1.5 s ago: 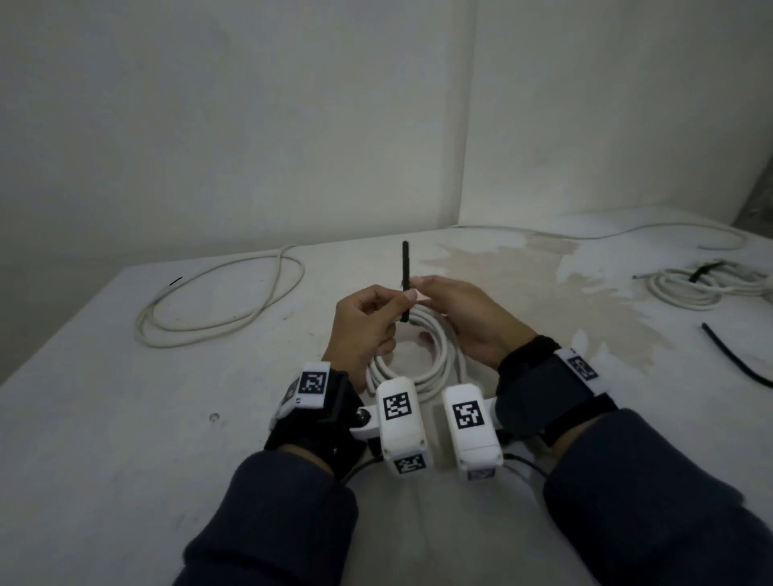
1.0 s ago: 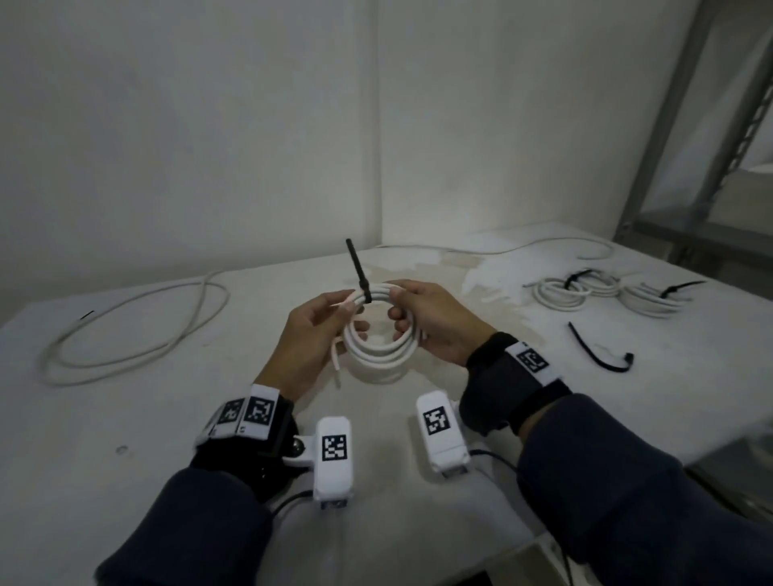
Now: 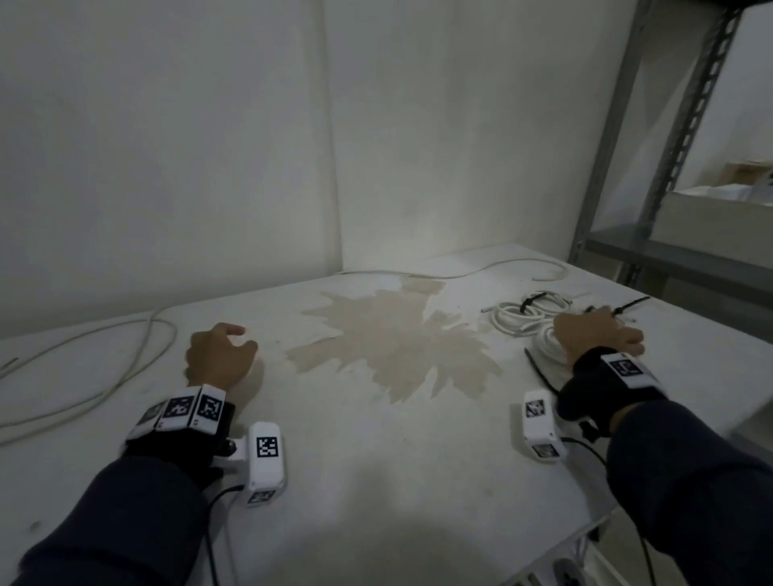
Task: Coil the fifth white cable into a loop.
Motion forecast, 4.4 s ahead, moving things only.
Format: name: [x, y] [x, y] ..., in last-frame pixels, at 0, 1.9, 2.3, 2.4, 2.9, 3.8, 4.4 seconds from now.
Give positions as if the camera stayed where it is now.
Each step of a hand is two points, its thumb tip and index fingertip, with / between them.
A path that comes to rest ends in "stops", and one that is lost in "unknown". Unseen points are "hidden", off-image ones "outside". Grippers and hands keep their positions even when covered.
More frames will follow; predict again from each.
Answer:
long white cable: [97, 375] [151, 326] [220, 386] [209, 379] [249, 302] [240, 440] [245, 416]
left hand: [252, 342]/[240, 332] outside outside outside [177, 301]/[186, 302] [167, 410]/[169, 384] [171, 353]/[176, 370]
right hand: [564, 321]/[598, 318] [304, 286]/[319, 296] [330, 266]/[347, 295] [319, 268]/[329, 291] [259, 342]/[282, 350] [352, 323]/[353, 330] [384, 329]/[376, 320]

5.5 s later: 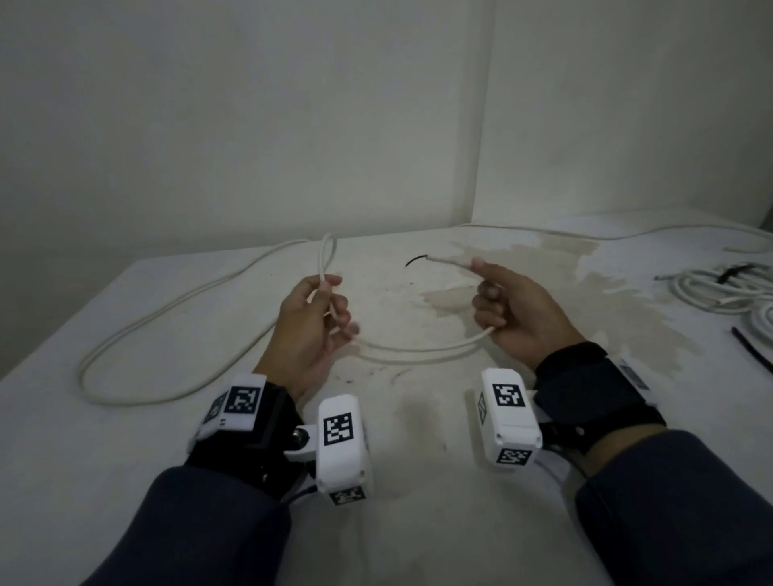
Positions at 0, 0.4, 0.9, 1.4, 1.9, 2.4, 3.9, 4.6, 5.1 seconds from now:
long white cable: [368, 344] [410, 369] [422, 340] [410, 328] [420, 311] [421, 315] [405, 317] [403, 338] [398, 333]
left hand: [330, 282]/[345, 282] [383, 279]/[403, 273] [404, 307]/[419, 302] [400, 308]/[405, 301] [411, 320]/[386, 315] [413, 291]/[417, 299] [385, 277]/[402, 274] [402, 294]/[396, 303] [390, 280]/[388, 299]
right hand: [470, 262]/[480, 271] [417, 315]/[442, 290] [421, 269]/[424, 268] [408, 329]/[405, 284] [442, 277]/[444, 273] [441, 288]/[430, 280] [423, 271]/[400, 274] [405, 318]/[412, 290] [398, 288]/[408, 313]

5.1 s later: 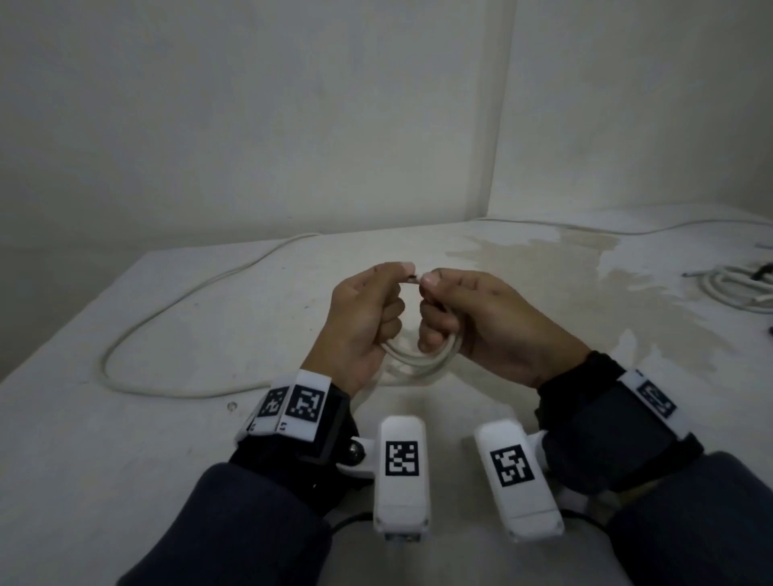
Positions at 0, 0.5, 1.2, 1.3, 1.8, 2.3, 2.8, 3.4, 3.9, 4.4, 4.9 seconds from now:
long white cable: [420, 329] [521, 281] [438, 328] [438, 328] [444, 349] [449, 337] [472, 314] [489, 296] [443, 315] [445, 318] [453, 316]
left hand: [410, 273]/[411, 293] [421, 300]/[438, 338] [383, 265]/[392, 270] [389, 269]/[402, 267] [418, 278]/[435, 276] [416, 265]/[424, 261] [450, 270]/[480, 263] [439, 284]/[471, 288] [382, 286]/[398, 294] [396, 286]/[419, 285] [390, 282]/[412, 278]
right hand: [422, 281]/[432, 308] [561, 249]/[561, 268] [449, 280]/[463, 299] [450, 280]/[465, 299] [432, 304]/[458, 316] [437, 289]/[463, 308] [483, 261]/[467, 288] [515, 267]/[506, 266] [472, 270]/[482, 286] [469, 272]/[478, 288] [479, 271]/[492, 286]

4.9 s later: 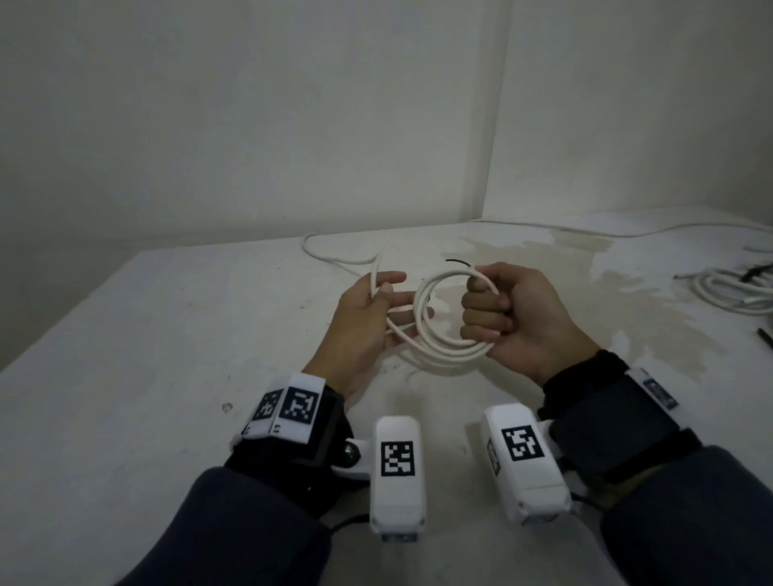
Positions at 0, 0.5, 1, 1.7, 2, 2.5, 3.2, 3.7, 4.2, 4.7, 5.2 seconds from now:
long white cable: [449, 317] [440, 349] [436, 345] [430, 326] [425, 310] [434, 286] [456, 305] [497, 276] [455, 292] [446, 324] [444, 324]
left hand: [387, 283]/[409, 279] [420, 262]/[447, 300] [429, 267]/[437, 309] [403, 248]/[432, 268] [385, 243]/[413, 265] [384, 309]/[395, 302] [390, 266]/[401, 260] [430, 306]/[434, 308] [381, 264]/[387, 260] [415, 281]/[425, 276] [421, 290]/[447, 275]
right hand: [476, 272]/[488, 286] [438, 296]/[444, 313] [433, 317]/[418, 286] [426, 286]/[428, 308] [438, 251]/[441, 289] [476, 234]/[481, 266] [484, 261]/[499, 284] [540, 252]/[532, 263] [488, 259]/[501, 278] [458, 274]/[477, 300] [455, 273]/[458, 251]

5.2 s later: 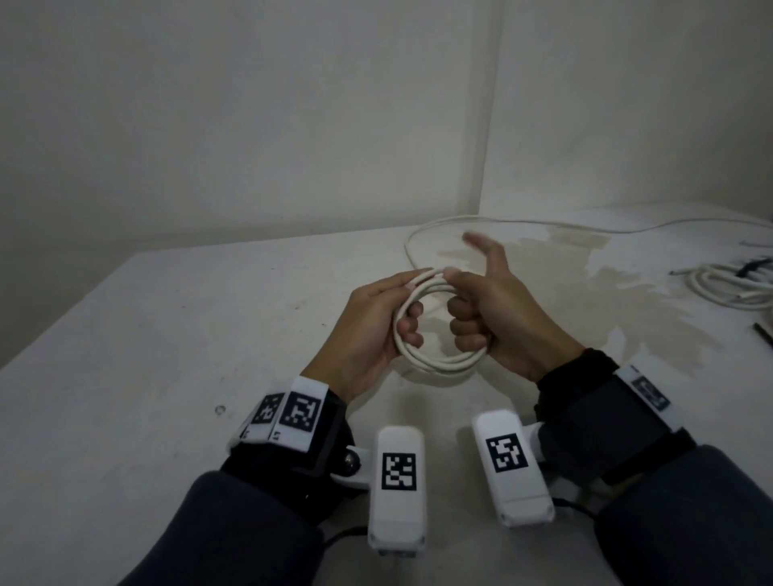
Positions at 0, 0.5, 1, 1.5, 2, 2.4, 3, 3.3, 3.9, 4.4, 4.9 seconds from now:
long white cable: [437, 323] [424, 321] [403, 319] [401, 310] [422, 288] [428, 282] [420, 300] [426, 309] [421, 321] [410, 327] [401, 330]
left hand: [414, 288]/[439, 274] [414, 267]/[428, 278] [395, 269]/[405, 277] [373, 248]/[391, 267] [352, 256]/[406, 276] [388, 297]/[398, 291] [359, 265]/[365, 260] [384, 272]/[386, 271] [395, 278]/[415, 272] [398, 273]/[410, 272] [402, 274]/[411, 276]
right hand: [448, 271]/[450, 249] [435, 261]/[439, 279] [433, 289]/[434, 291] [427, 281]/[420, 288] [454, 244]/[443, 261] [462, 243]/[453, 259] [454, 267]/[448, 282] [451, 275]/[441, 289] [429, 267]/[451, 284] [421, 263]/[420, 282] [435, 272]/[434, 287]

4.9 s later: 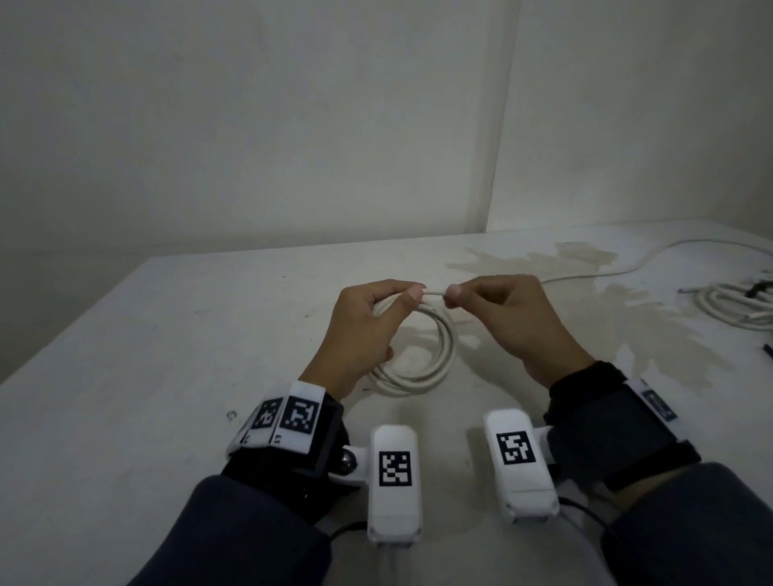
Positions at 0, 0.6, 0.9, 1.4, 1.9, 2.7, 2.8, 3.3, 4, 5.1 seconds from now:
long white cable: [412, 342] [403, 323] [399, 327] [414, 279] [429, 274] [428, 308] [427, 308] [425, 327] [418, 334] [444, 341]
left hand: [415, 287]/[423, 289] [377, 262]/[390, 269] [369, 263]/[374, 280] [437, 313]/[455, 323] [411, 309]/[409, 287] [388, 279]/[411, 261] [382, 274]/[403, 261] [392, 281]/[415, 298] [384, 282]/[407, 291] [362, 270]/[390, 277]
right hand: [447, 286]/[446, 300] [435, 296]/[435, 304] [429, 280]/[398, 292] [461, 246]/[434, 233] [471, 251]/[452, 238] [455, 278]/[440, 273] [454, 282]/[439, 277] [442, 287]/[438, 285] [433, 298]/[409, 292] [464, 293]/[480, 305]

